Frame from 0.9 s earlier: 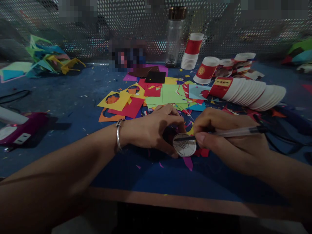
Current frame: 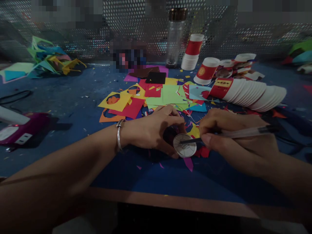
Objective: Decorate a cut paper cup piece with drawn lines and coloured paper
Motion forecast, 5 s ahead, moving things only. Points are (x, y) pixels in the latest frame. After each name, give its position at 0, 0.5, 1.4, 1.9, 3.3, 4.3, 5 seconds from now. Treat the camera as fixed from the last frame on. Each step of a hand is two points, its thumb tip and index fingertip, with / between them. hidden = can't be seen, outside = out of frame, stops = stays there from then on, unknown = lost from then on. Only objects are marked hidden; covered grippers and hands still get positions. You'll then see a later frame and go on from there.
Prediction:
right hand: (206, 133)/(207, 143) (202, 134)/(203, 143) (206, 132)/(207, 143) (204, 132)/(207, 142) (206, 132)/(205, 141) (210, 131)/(214, 142) (209, 131)/(212, 139)

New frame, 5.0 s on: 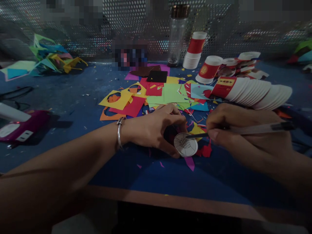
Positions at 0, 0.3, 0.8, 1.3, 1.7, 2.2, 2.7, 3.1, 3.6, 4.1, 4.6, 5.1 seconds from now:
round white paper cup piece with drawn lines and coloured paper: (186, 144) (186, 144) (186, 144) (187, 144) (186, 144) (186, 145) (186, 145) (186, 145) (186, 145) (195, 132) (208, 103) (201, 96)
clear pen with black ends: (239, 131) (239, 130) (241, 132) (239, 130) (240, 131) (239, 131) (240, 132) (240, 132) (243, 129) (281, 96) (257, 85) (250, 89)
left hand: (178, 160)/(186, 138) (176, 158)/(185, 138) (177, 158)/(185, 136) (179, 159)/(185, 138) (177, 159)/(185, 137) (179, 160)/(185, 138) (179, 159)/(184, 138) (179, 159)/(185, 138) (179, 159)/(185, 137) (192, 153)/(192, 122) (200, 117)/(204, 93) (190, 107)/(195, 90)
right hand: (212, 129)/(215, 138) (213, 130)/(217, 138) (215, 129)/(215, 138) (216, 128)/(217, 137) (214, 128)/(214, 138) (214, 129)/(216, 139) (211, 129)/(213, 138) (212, 132)/(215, 141) (217, 127)/(220, 137) (253, 86)/(237, 90) (235, 76)/(223, 88) (220, 83)/(216, 89)

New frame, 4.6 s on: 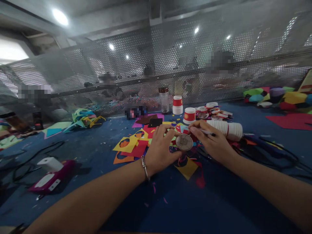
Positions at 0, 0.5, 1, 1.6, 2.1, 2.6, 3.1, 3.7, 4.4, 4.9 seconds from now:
round white paper cup piece with drawn lines and coloured paper: (184, 142) (179, 139) (180, 139) (181, 139) (178, 138) (175, 137) (176, 137) (177, 139) (177, 138) (179, 140)
clear pen with black ends: (202, 131) (200, 133) (202, 133) (201, 133) (205, 132) (206, 142) (205, 144) (205, 143) (205, 145) (205, 145)
left hand: (183, 152)/(181, 137) (176, 145)/(175, 136) (186, 145)/(177, 132) (183, 136)/(184, 141) (177, 134)/(181, 136) (177, 133)/(179, 136) (178, 134)/(180, 137) (179, 134)/(182, 139) (178, 134)/(180, 138) (182, 137)/(182, 141)
right hand: (190, 128)/(189, 133) (185, 132)/(187, 134) (185, 132)/(188, 133) (185, 133)/(188, 135) (192, 129)/(191, 132) (195, 138)/(191, 142) (193, 141)/(189, 146) stops

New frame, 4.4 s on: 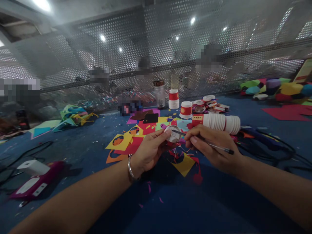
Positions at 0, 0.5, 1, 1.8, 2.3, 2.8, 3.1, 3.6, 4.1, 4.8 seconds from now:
left hand: (174, 129)/(177, 133) (178, 133)/(179, 137) (178, 133)/(179, 137) (180, 135)/(180, 137) (177, 133)/(177, 135) (177, 133)/(177, 135) (178, 135)/(178, 136) (176, 132)/(177, 135) (179, 134)/(178, 136) (176, 133)/(176, 134)

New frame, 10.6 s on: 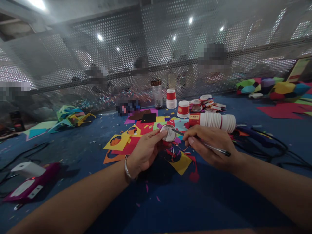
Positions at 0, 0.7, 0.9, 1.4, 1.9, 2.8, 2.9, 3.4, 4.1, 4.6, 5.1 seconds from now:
clear pen with black ends: (201, 142) (200, 143) (200, 142) (200, 143) (200, 145) (199, 146) stops
right hand: (189, 138)/(184, 143) (188, 140)/(183, 146) (189, 140)/(184, 146) (189, 140)/(185, 145) (188, 140)/(184, 146) (188, 142)/(184, 148) (188, 142)/(184, 149) stops

